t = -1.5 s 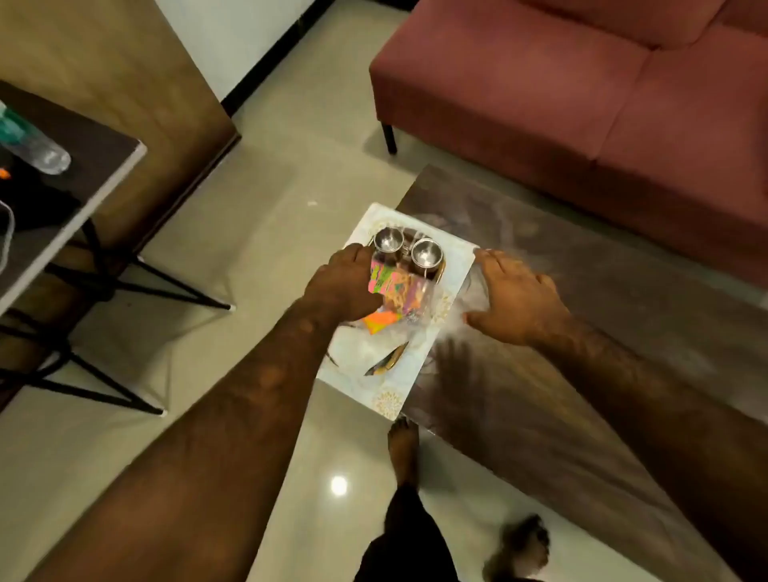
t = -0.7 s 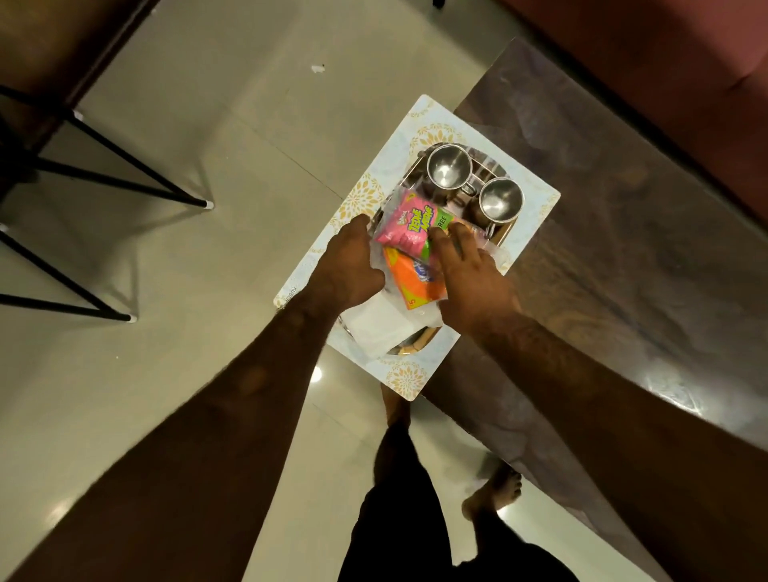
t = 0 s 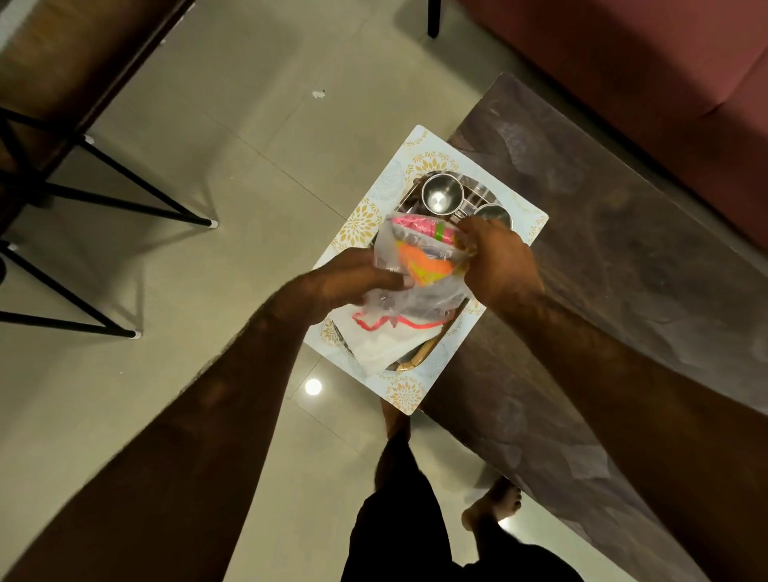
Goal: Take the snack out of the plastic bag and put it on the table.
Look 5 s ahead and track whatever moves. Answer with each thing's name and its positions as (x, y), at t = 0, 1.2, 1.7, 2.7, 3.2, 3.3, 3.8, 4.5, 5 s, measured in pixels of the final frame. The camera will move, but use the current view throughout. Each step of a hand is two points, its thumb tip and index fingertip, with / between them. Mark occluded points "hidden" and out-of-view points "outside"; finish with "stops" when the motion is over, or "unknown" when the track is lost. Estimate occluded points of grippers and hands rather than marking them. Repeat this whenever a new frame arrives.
clear plastic bag with red rim: (416, 274) (419, 293) (427, 300) (450, 302) (451, 310) (451, 310) (438, 364) (466, 383) (455, 429)
orange Kurkure snack packet: (422, 262) (396, 288) (419, 315) (420, 310) (396, 286) (397, 287) (462, 270) (400, 282) (465, 290)
pink Tedhe Medhe snack packet: (425, 229) (423, 255) (428, 263) (420, 253) (424, 255) (423, 255) (381, 278) (437, 319) (427, 346)
left hand: (406, 277)/(409, 278) (363, 304)/(346, 261) (397, 283)/(374, 281) (371, 299)/(388, 227) (390, 299)/(402, 217) (391, 298)/(400, 217) (404, 315)/(413, 229) (394, 339)/(420, 300) (447, 347)/(451, 340)
right hand: (472, 263)/(458, 229) (516, 246)/(507, 235) (495, 282)/(455, 256) (459, 351)/(435, 264) (414, 320)/(417, 295) (415, 311)/(414, 294) (502, 295)/(471, 281) (391, 317)/(419, 255) (471, 247)/(471, 232)

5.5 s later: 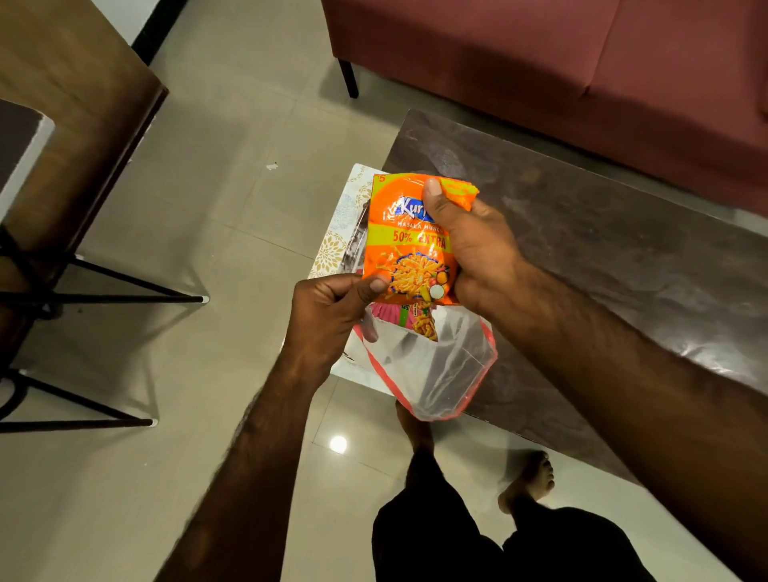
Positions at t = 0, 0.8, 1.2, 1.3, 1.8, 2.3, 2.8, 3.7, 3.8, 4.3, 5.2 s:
clear plastic bag with red rim: (426, 354) (401, 310) (395, 314) (395, 313) (403, 314) (419, 334) (409, 333) (407, 304) (425, 231) (465, 290) (397, 313)
orange Kurkure snack packet: (414, 240) (519, 264) (489, 288) stops
pink Tedhe Medhe snack packet: (404, 318) (402, 295) (403, 288) (405, 287) (397, 292) hidden hidden (412, 257) (391, 273) (401, 323) (560, 249)
left hand: (383, 280)/(384, 303) (369, 292)/(366, 244) (356, 309)/(364, 251) (359, 305)/(365, 248) (370, 305)/(359, 245) (372, 315)/(371, 251) (367, 321)/(360, 258) (360, 247)/(389, 280) (383, 248)/(408, 277) (399, 301)/(411, 290) (375, 333)/(364, 275)
right hand: (422, 186)/(413, 198) (522, 278)/(522, 262) (491, 296)/(495, 286) (488, 288)/(495, 282) (482, 250)/(459, 242) (383, 300)/(374, 287) (377, 314)/(371, 303) (407, 276)/(429, 242) (388, 308)/(408, 273) (407, 321)/(401, 298) (556, 256)/(550, 239)

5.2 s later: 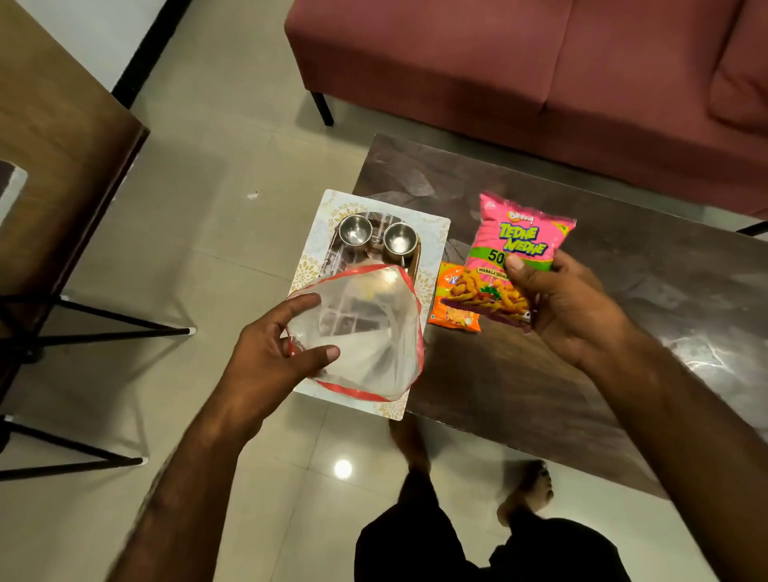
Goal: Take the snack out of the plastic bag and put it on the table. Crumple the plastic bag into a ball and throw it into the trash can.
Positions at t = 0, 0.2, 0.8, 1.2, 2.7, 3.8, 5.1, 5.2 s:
clear plastic bag with red rim: (358, 334) (351, 330) (346, 326) (344, 333) (588, 344) outside outside outside
pink Tedhe Medhe snack packet: (510, 260) (490, 307) (446, 348) stops
left hand: (336, 355)/(323, 299) (325, 351)/(316, 300) (320, 354)/(310, 297) (329, 343)/(314, 288) (562, 343)/(552, 271) outside outside outside
right hand: (504, 268)/(502, 251) (482, 313)/(486, 300) (436, 352)/(445, 341) (426, 368)/(451, 316) (598, 332)/(613, 297) outside outside outside

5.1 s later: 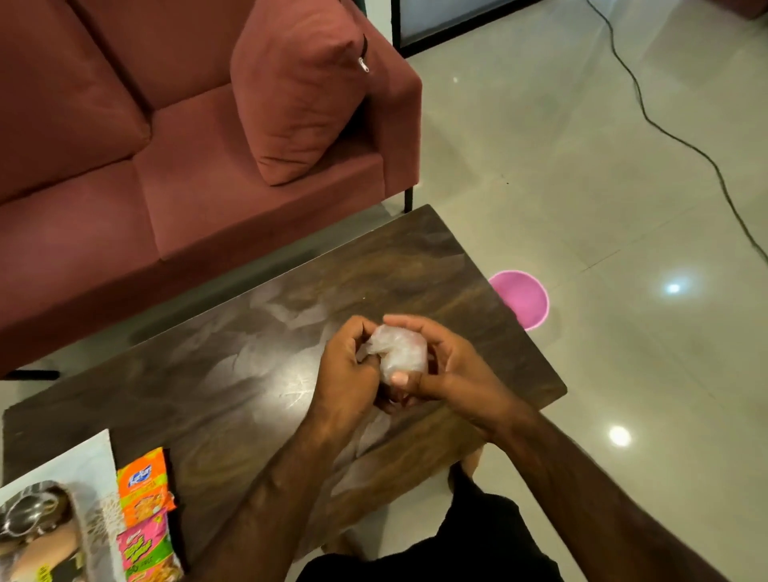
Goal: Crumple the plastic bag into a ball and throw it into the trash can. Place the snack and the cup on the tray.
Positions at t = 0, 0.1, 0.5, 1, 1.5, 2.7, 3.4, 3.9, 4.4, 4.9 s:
clear plastic bag with red rim: (397, 354) (455, 318) (566, 276) (544, 276) (543, 258) hidden hidden hidden hidden hidden
orange Kurkure snack packet: (144, 486) (144, 486) (144, 486) (144, 486) (144, 486) (144, 486) (137, 487) (45, 564) outside outside
left hand: (388, 353)/(402, 336) (433, 329)/(450, 302) (543, 285)/(532, 258) (542, 282)/(536, 261) (523, 288)/(520, 263) (185, 474)/(176, 449) (102, 567)/(102, 565) outside outside outside
right hand: (404, 371)/(400, 315) (451, 339)/(453, 295) (557, 290)/(568, 267) (537, 283)/(552, 272) (548, 301)/(558, 274) (203, 464)/(194, 450) (156, 492)/(165, 473) (77, 548)/(76, 538) (74, 565)/(80, 537) (131, 558)/(132, 557)

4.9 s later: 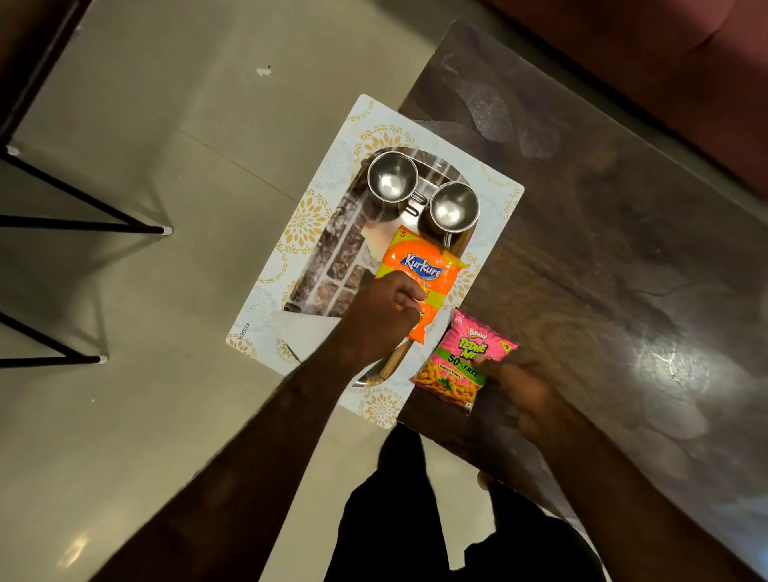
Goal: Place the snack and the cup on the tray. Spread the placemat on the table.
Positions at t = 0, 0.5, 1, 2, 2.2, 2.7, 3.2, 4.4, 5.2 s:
orange Kurkure snack packet: (415, 278) (415, 278) (415, 278) (415, 278) (415, 278) (425, 299) (432, 296) stops
pink Tedhe Medhe snack packet: (464, 360) (475, 358) (400, 288) (336, 260) (336, 260) (359, 285) (368, 282) stops
white placemat with gold floral pattern: (376, 260) (376, 260) (376, 260) (376, 260) (380, 261) (342, 240) (262, 219) (302, 53) outside
steel serving tray: (377, 264) (377, 264) (377, 264) (377, 264) (381, 267) (404, 293) (405, 282) stops
small steel cup: (392, 176) (392, 176) (392, 176) (392, 176) (392, 176) (417, 201) (425, 198) stops
small steel cup: (454, 206) (454, 206) (454, 206) (454, 206) (454, 206) (480, 227) (481, 221) stops
folded white napkin: (306, 335) (306, 335) (306, 335) (306, 335) (306, 335) (367, 374) (375, 367) stops
left hand: (411, 312)/(419, 302) (453, 334)/(440, 311) (394, 298)/(379, 257) (286, 242)/(278, 230) (298, 246)/(288, 240) (255, 231)/(250, 220) (193, 164)/(193, 142) unknown
right hand: (478, 367)/(472, 360) (482, 357)/(483, 347) (423, 300)/(430, 283) (427, 299)/(428, 285) (419, 295)/(421, 284) (448, 312)/(444, 299) (500, 250)/(507, 217) outside outside

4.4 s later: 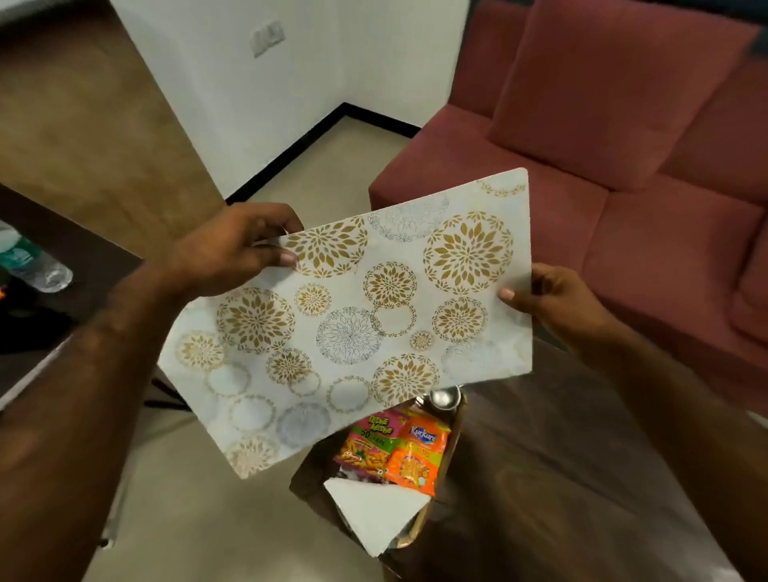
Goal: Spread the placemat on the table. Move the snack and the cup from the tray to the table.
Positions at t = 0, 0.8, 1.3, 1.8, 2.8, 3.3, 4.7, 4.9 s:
orange Kurkure snack packet: (418, 454) (418, 454) (418, 454) (418, 454) (418, 454) (418, 454) (418, 454) (435, 460)
pink Tedhe Medhe snack packet: (371, 442) (371, 442) (371, 442) (371, 442) (371, 442) (371, 442) (371, 442) (387, 448)
white placemat with gold floral pattern: (350, 326) (694, 486) (718, 561) (662, 512) (667, 515) (660, 492) stops
steel serving tray: (394, 462) (394, 462) (394, 462) (394, 462) (394, 462) (394, 462) (405, 449) (417, 460)
small steel cup: (445, 397) (445, 397) (445, 397) (445, 397) (445, 397) (445, 397) (445, 397) (461, 400)
folded white napkin: (376, 510) (376, 510) (376, 510) (376, 510) (376, 510) (376, 510) (376, 510) (393, 532)
white perforated plastic basket: hidden hidden (461, 422) (461, 422) (461, 422) hidden (384, 386) (378, 419)
left hand: (297, 260)/(306, 249) (558, 396)/(555, 377) (636, 498)/(626, 481) (606, 467)/(594, 454) (609, 465)/(589, 439) (570, 489)/(568, 482) (348, 438)/(356, 431) (359, 429)/(361, 420)
right hand: (504, 294)/(493, 280) outside outside outside outside (691, 575)/(692, 540) (443, 465)/(439, 460) (460, 478)/(456, 472)

